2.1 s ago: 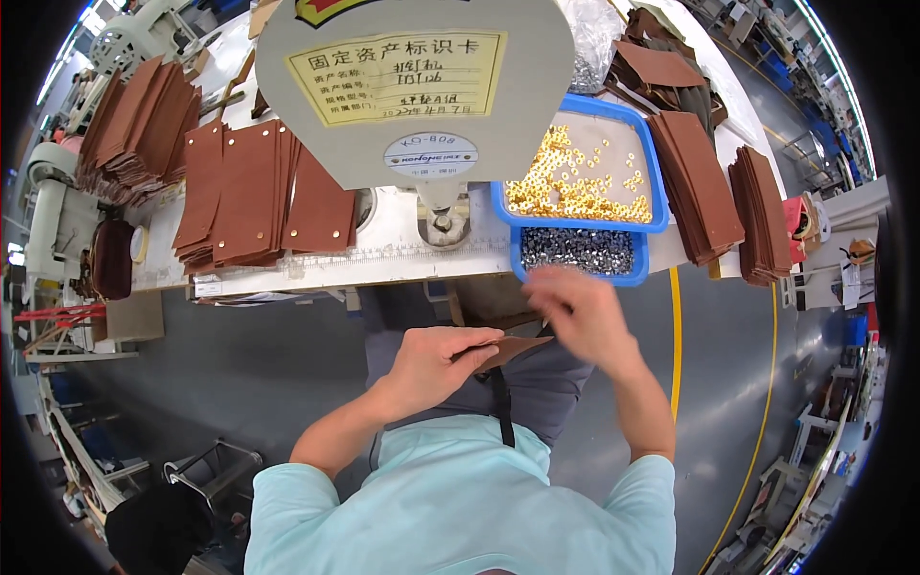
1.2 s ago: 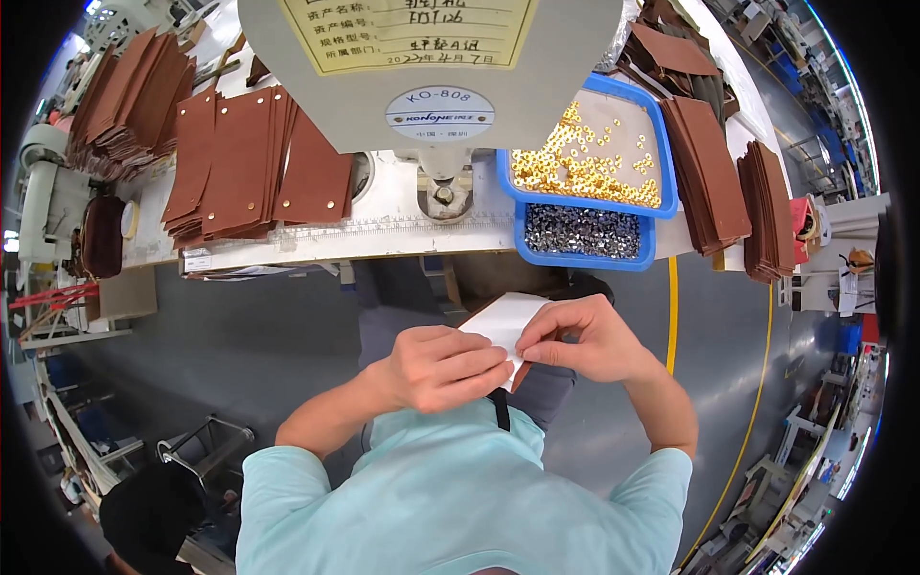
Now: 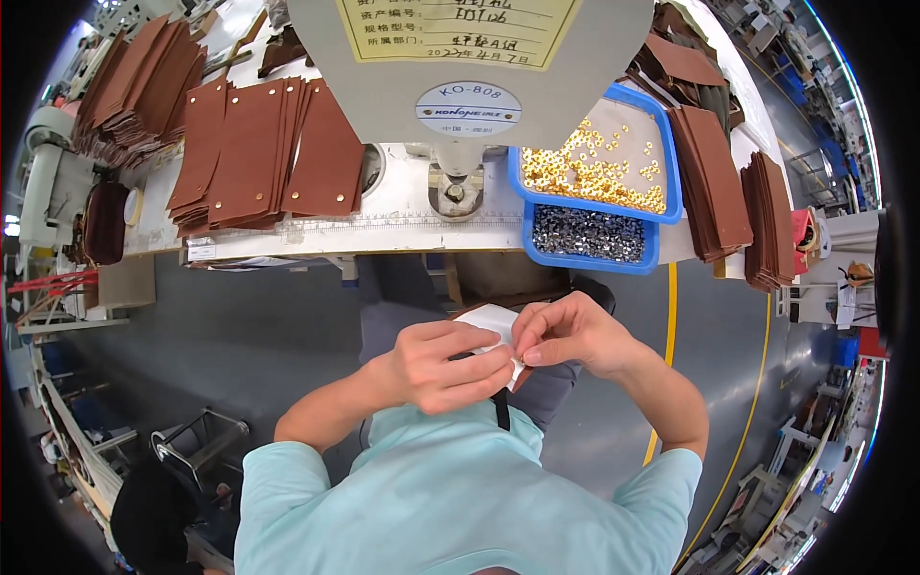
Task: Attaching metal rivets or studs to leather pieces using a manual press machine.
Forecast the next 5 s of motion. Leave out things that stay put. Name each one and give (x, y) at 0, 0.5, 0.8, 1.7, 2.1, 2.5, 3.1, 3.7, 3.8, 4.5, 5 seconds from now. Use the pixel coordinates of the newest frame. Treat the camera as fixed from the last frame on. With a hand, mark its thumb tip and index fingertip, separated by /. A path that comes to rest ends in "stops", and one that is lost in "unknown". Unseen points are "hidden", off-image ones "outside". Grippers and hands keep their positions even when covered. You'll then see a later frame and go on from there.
brown leather piece with white backing: (493, 331) (493, 327) (505, 348) (506, 298) (512, 305) (521, 301) (520, 324) (532, 331) (532, 338) (484, 322) (466, 320)
left hand: (494, 365)/(505, 364) (488, 357)/(496, 355) (485, 351)/(500, 348) (397, 303)/(398, 285) (455, 338)/(446, 328) (469, 333)/(464, 320) (521, 305)/(534, 277) (515, 325)/(524, 310) (515, 335)/(522, 327) (504, 368)/(506, 367) (510, 372)/(510, 373)
right hand: (525, 362)/(522, 359) (518, 352)/(512, 350) (507, 361)/(510, 341) (604, 166)/(607, 159) (606, 171)/(607, 166) (564, 243)/(567, 231) (537, 304)/(542, 293) (579, 243)/(578, 230) (580, 238)/(578, 224) (537, 352)/(530, 345) (528, 373)/(524, 367)

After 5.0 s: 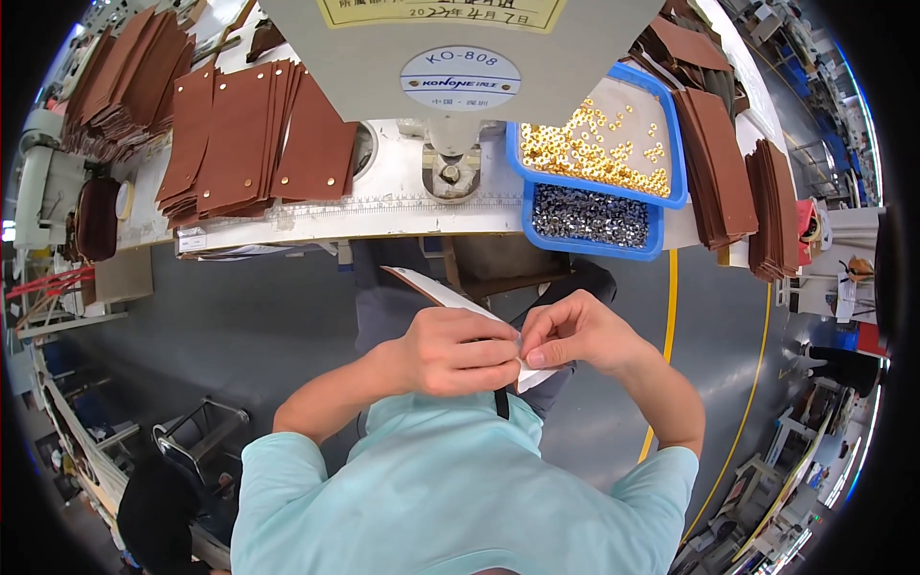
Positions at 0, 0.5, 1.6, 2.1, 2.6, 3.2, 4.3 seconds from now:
brown leather piece with white backing: (463, 306) (461, 304) (500, 349) (520, 348) (509, 353) (493, 300) (493, 309)
left hand: (509, 361)/(509, 362) (509, 361)/(512, 363) (505, 349)/(505, 346) (510, 359)/(518, 336) (513, 357)/(534, 314) (467, 307)/(479, 276) (476, 277)/(490, 266)
right hand: (527, 362)/(524, 356) (531, 367)/(528, 360) (524, 354)/(521, 340) (520, 355)/(523, 341) (527, 349)/(521, 341) (626, 176)/(634, 168) (605, 148)/(609, 143)

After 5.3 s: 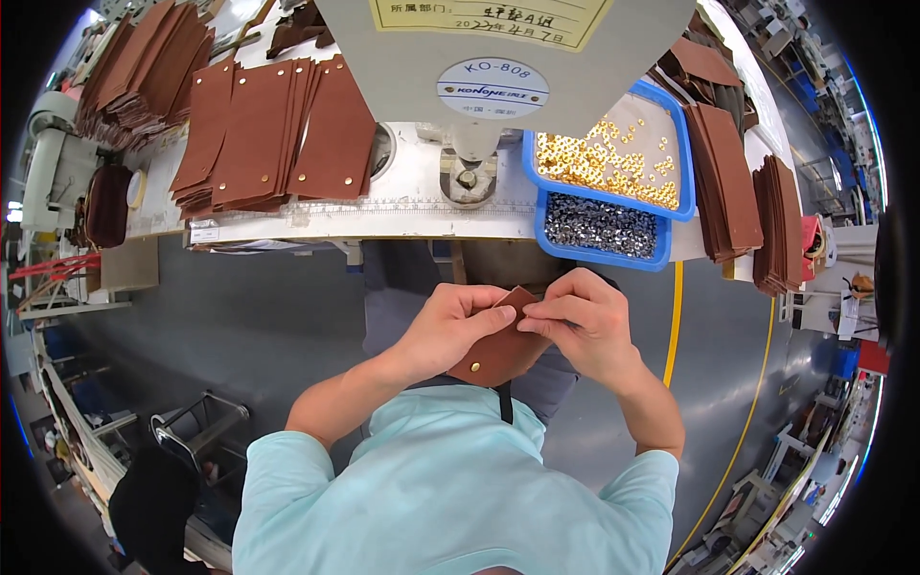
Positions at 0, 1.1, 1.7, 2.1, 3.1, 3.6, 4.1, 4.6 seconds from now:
brown leather piece with white backing: (503, 345) (524, 332) (538, 320) (525, 313) (522, 355) (521, 371) (526, 361) (528, 347)
left hand: (512, 308)/(529, 308) (510, 340)/(527, 317) (505, 346)/(524, 339) (496, 357)/(508, 358) (498, 367)/(511, 367) (500, 371)/(512, 367) (509, 377)/(518, 364) (524, 411)/(526, 363)
right hand: (527, 322)/(534, 310) (527, 338)/(534, 327) (582, 236)/(583, 223) (581, 224)/(583, 216) (537, 364)/(522, 352) (538, 374)/(522, 348) (527, 379)/(528, 346) (527, 386)/(538, 396)

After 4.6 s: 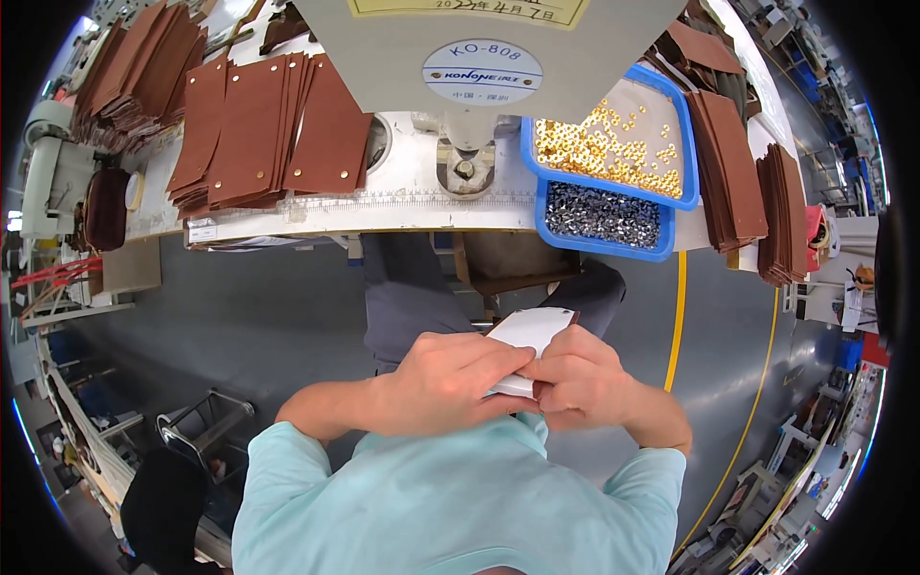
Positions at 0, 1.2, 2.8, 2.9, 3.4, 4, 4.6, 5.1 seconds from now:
brown leather piece with white backing: (528, 342) (345, 252) (332, 140) stops
brown leather piece with white backing: (733, 167) (733, 167) (733, 167) (733, 167) (733, 167) (733, 167) (733, 167) (751, 160)
left hand: (526, 406)/(527, 357) (333, 259)/(351, 225) (359, 188)/(342, 149) (369, 190)/(350, 148) (449, 279)/(449, 262) (482, 314)/(484, 307) (479, 315)/(480, 309) (494, 313)/(496, 304)
right hand: (528, 380)/(540, 391) (459, 289)/(449, 269) (708, 208)/(719, 193) (744, 196)/(766, 190) (724, 196)/(749, 190) (721, 194)/(746, 179) (710, 196)/(739, 181) (739, 196)/(743, 188)

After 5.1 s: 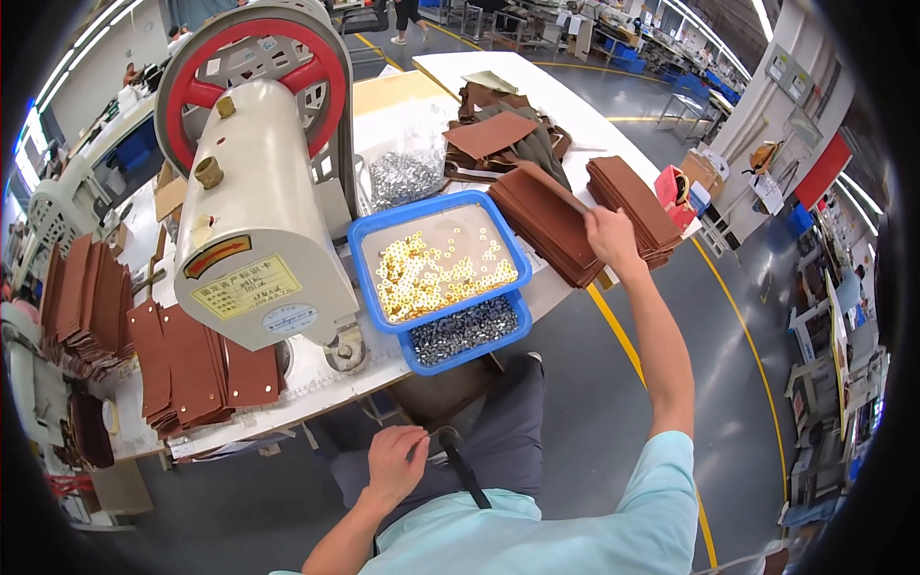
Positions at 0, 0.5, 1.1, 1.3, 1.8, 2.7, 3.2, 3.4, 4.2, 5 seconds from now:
brown leather piece with white backing: (563, 197) (447, 364) (410, 430) (415, 430) (417, 434) (411, 440) (417, 438) (420, 420) (420, 448) (392, 438)
left hand: (425, 442)/(422, 435) (438, 350)/(437, 335) (377, 394)/(398, 387) (393, 390)/(410, 381) (398, 395)/(417, 387) (408, 399)/(426, 392) (414, 410)/(428, 399) (426, 422)/(430, 403) (427, 422)/(428, 408) (432, 459)/(430, 456)
right hand: (577, 229)/(580, 219) (501, 440)/(489, 419) (489, 266)/(489, 261) (495, 261)/(497, 256) (491, 255)/(494, 251) (435, 402)/(430, 393) (434, 411)/(437, 398) (433, 414)/(439, 398) (440, 412)/(436, 403) (477, 322)/(474, 318)

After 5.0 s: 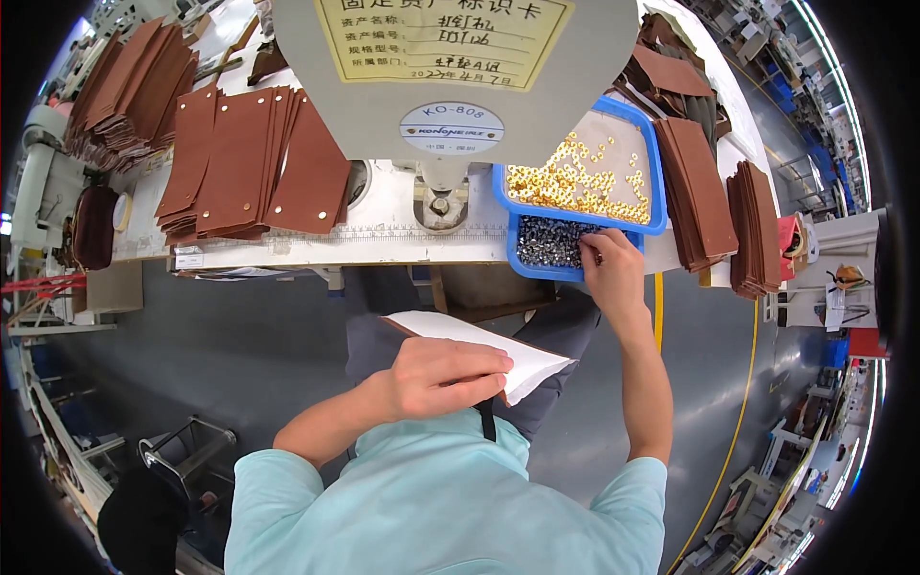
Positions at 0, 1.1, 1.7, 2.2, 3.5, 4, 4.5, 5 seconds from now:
brown leather piece with white backing: (486, 348) (500, 374) (506, 373) (493, 359) (502, 332) (495, 345) (487, 348) (489, 341)
left hand: (492, 376)/(497, 376) (495, 371)/(503, 369) (500, 374)/(504, 364) (510, 380)/(512, 340) (463, 311)/(475, 292) (474, 337)/(497, 302) (485, 349)/(483, 333) (479, 335)/(479, 324)
right hand: (586, 245)/(585, 239) (523, 369)/(511, 360) (517, 383)/(516, 359) (505, 369)/(509, 348) (612, 197)/(611, 191) (514, 319)/(515, 309) (505, 328)/(505, 314) (549, 246)/(551, 240)

